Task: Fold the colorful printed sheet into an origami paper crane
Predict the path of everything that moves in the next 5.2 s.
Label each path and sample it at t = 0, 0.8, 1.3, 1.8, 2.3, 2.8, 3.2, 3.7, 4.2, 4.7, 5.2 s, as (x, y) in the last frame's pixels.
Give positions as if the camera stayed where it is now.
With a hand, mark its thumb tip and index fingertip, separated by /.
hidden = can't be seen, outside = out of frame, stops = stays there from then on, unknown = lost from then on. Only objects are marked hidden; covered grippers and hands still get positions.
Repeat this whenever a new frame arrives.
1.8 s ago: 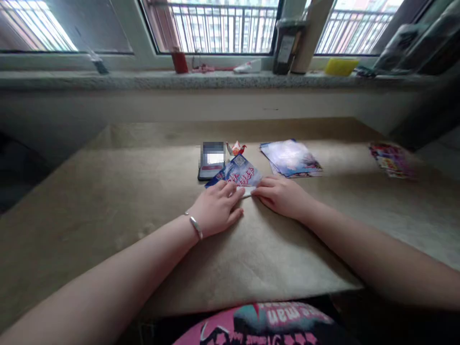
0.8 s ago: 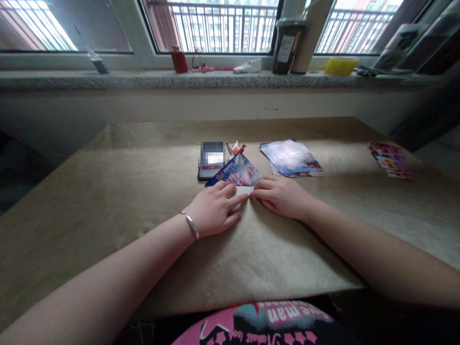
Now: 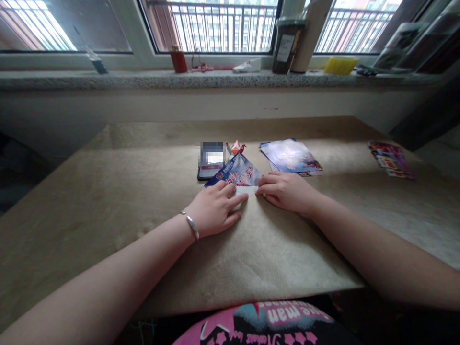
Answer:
left hand: (243, 215)/(247, 198) (242, 215)/(246, 199) (241, 214)/(246, 199) (241, 215)/(246, 199) (242, 214)/(246, 199) (243, 214)/(248, 197) (243, 213)/(248, 197) (243, 212)/(247, 199) (233, 207)/(241, 203) (225, 207)/(233, 207) (227, 208)/(228, 210)
right hand: (265, 193)/(258, 196) (273, 189)/(266, 194) (278, 187)/(272, 191) (282, 185)/(275, 191) (280, 184)/(274, 187) (265, 195)/(255, 197) (262, 196)/(251, 198) (263, 196)/(252, 198) stops

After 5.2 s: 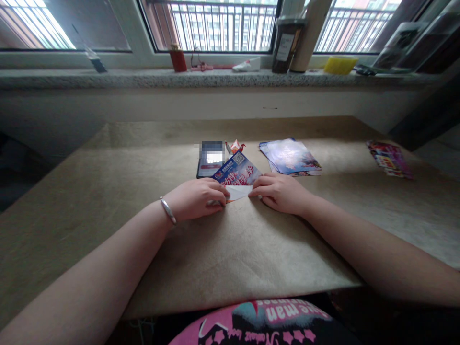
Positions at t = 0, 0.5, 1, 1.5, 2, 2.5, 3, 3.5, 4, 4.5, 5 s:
colorful printed sheet being folded: (237, 177) (237, 177) (237, 177) (238, 178) (239, 178) (238, 174) (250, 183) (256, 189) (261, 194) (261, 194) (252, 178)
left hand: (223, 206)/(225, 209) (222, 205)/(227, 204) (226, 207)/(229, 207) (224, 206)/(224, 208) (227, 205)/(226, 207) (228, 202)/(231, 199) (232, 204)/(242, 204) (234, 206)/(247, 210) (232, 202)/(240, 204) (229, 202)/(240, 193) (234, 212)/(245, 201)
right hand: (262, 195)/(250, 198) (260, 197)/(249, 199) (261, 197)/(248, 199) (275, 188)/(265, 194) (285, 183)/(276, 189) (280, 175)/(271, 171) (269, 180)/(255, 170) (269, 180)/(256, 168) (269, 179)/(264, 175) (276, 176)/(268, 178) (276, 177)/(266, 175)

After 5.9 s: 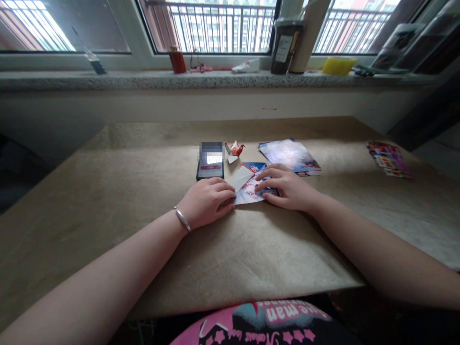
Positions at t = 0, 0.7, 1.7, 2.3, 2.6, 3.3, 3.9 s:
left hand: (235, 205)/(237, 199) (234, 203)/(241, 198) (234, 208)/(248, 201) (235, 206)/(246, 198) (235, 207)/(246, 199) (236, 209)/(246, 199) (238, 215)/(250, 200)
right hand: (263, 196)/(256, 193) (265, 199)/(261, 203) (265, 183)/(269, 185) (263, 183)/(268, 182) (264, 180)/(273, 183) (266, 177)/(272, 180) (256, 185)/(256, 181)

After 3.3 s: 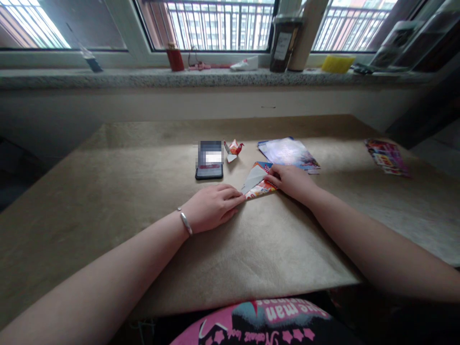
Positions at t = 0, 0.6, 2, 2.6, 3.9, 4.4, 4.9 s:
left hand: (237, 210)/(247, 200) (239, 215)/(251, 200) (237, 212)/(248, 205) (237, 212)/(248, 207) (233, 209)/(244, 205) (236, 208)/(239, 209) (238, 209)/(246, 202)
right hand: (266, 177)/(271, 179) (256, 185)/(256, 182) (251, 193)/(256, 192) (251, 194)/(256, 193) (251, 200)/(253, 200) (248, 195)/(255, 195) (247, 193)/(253, 193)

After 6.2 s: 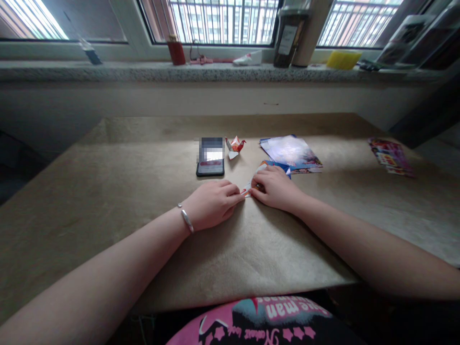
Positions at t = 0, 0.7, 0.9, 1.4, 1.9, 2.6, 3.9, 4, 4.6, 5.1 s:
right hand: (250, 191)/(255, 191) (251, 191)/(256, 190) (251, 191)/(256, 191) (249, 191)/(254, 190) (249, 196)/(245, 200) (252, 196)/(253, 197) (255, 196)/(253, 198) (255, 195)/(252, 198) (249, 196)/(246, 197) (255, 195)/(253, 196)

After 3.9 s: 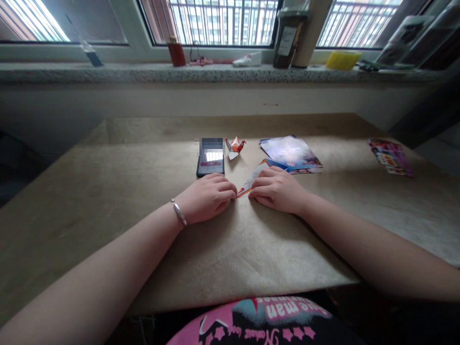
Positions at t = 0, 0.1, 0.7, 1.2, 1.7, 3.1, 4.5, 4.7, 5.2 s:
left hand: (229, 199)/(236, 201) (228, 200)/(235, 201) (234, 202)/(241, 198) (231, 201)/(239, 199) (235, 202)/(244, 196) stops
right hand: (254, 195)/(251, 198) (254, 195)/(251, 198) (248, 196)/(245, 197) (253, 195)/(252, 196) (250, 194)/(247, 195) (256, 191)/(253, 193) (275, 188)/(271, 192) (276, 188)/(273, 192) (283, 186)/(278, 191)

